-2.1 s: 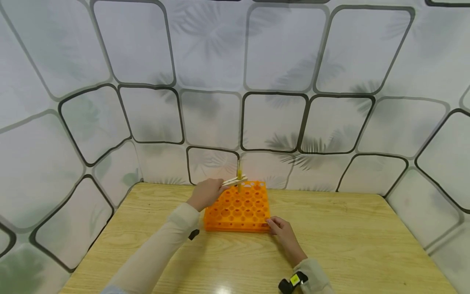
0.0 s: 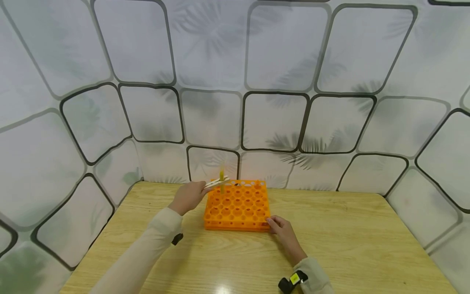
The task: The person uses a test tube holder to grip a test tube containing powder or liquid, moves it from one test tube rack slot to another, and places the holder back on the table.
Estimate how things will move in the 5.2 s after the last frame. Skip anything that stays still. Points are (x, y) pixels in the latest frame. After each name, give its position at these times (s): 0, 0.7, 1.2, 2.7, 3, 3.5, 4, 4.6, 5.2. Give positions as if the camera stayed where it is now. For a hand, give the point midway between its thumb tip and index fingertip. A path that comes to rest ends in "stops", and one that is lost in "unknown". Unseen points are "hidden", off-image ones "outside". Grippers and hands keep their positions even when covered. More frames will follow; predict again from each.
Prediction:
wooden test tube holder: (214, 184) (209, 187) (203, 188) (200, 196) (201, 197) (200, 198) (201, 199) stops
test tube with yellow contents: (222, 177) (216, 179) (210, 182) (207, 190) (208, 190) (207, 190) (207, 192) stops
left hand: (207, 193) (202, 195) (195, 198) (191, 207) (192, 208) (192, 209) stops

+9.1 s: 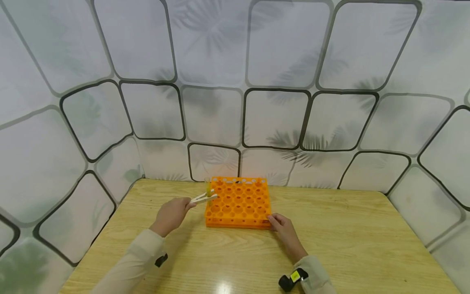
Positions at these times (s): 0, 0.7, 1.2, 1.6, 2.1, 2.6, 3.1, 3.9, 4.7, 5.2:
wooden test tube holder: (201, 198) (201, 195) (201, 193) (200, 191) (200, 189) (199, 187) (199, 186) (199, 182) stops
left hand: (194, 209) (192, 206) (192, 204) (191, 201) (191, 200) (190, 198) (190, 196) (191, 193) stops

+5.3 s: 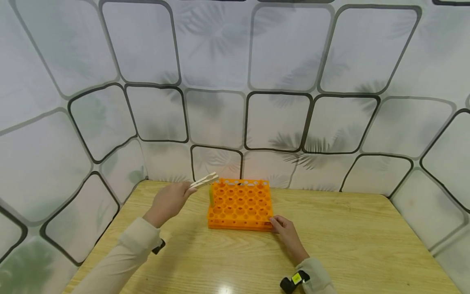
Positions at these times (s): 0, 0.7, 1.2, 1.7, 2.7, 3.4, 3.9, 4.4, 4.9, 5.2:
wooden test tube holder: (201, 182) (205, 189) (205, 196) (198, 198) (185, 205) (181, 205) (183, 206) stops
left hand: (192, 194) (195, 201) (195, 209) (190, 211) (180, 218) (176, 217) (177, 216) stops

